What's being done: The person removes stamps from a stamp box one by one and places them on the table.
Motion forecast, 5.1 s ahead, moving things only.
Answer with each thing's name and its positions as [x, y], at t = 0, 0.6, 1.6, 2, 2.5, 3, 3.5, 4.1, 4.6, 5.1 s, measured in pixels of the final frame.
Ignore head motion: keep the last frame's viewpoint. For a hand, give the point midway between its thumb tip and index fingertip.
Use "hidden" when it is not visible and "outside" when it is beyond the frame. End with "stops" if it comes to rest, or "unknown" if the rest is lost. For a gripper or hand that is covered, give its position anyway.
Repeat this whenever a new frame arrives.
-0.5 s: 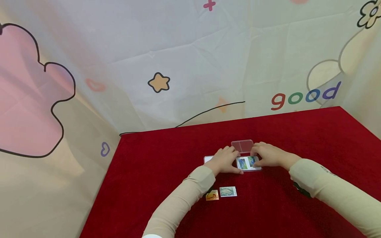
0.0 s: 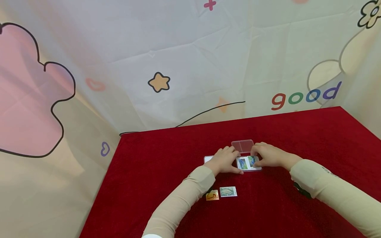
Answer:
blue-green postage stamp: [252, 162] [253, 161] [254, 164] [255, 165] [256, 165] [256, 166] [258, 166] [262, 169] [261, 175] [260, 184]
right hand: [250, 159] [249, 158] [251, 157] [251, 157] [253, 157] [256, 158] [259, 160] [264, 163] [265, 170] [265, 179]

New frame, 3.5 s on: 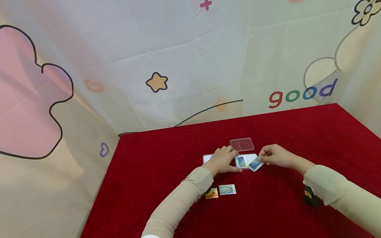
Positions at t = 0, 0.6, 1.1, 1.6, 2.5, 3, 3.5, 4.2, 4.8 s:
blue-green postage stamp: [256, 164] [260, 167] [259, 173] [259, 181] [258, 186] stops
right hand: [257, 157] [262, 161] [263, 168] [264, 176] [263, 182] stops

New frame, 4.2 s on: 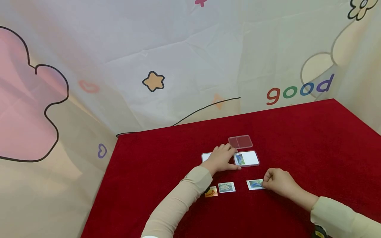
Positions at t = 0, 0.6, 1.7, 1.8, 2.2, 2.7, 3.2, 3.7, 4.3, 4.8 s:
right hand: [261, 180] [260, 179] [252, 170] [250, 168] [245, 161] [239, 156] stops

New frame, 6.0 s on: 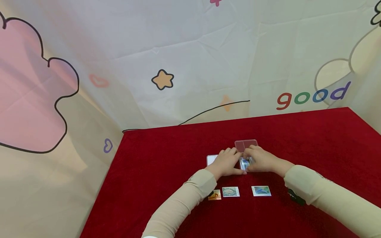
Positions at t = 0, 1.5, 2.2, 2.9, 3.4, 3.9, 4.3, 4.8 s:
blue-green postage stamp: [246, 163] [247, 164] [248, 165] [249, 165] [250, 165] [251, 164] [252, 163] [254, 161]
right hand: [243, 162] [243, 163] [244, 163] [244, 157] [245, 156] [247, 155] [250, 154] [252, 153]

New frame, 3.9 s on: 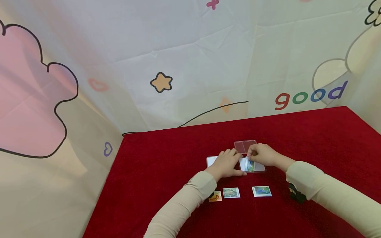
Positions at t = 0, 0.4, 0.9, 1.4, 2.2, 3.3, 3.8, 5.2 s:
blue-green postage stamp: [251, 165] [251, 163] [253, 161] [255, 160] [267, 163] [284, 180] [288, 187] [288, 189]
right hand: [247, 156] [249, 155] [252, 154] [255, 153] [269, 157] [286, 174] [290, 181] [291, 182]

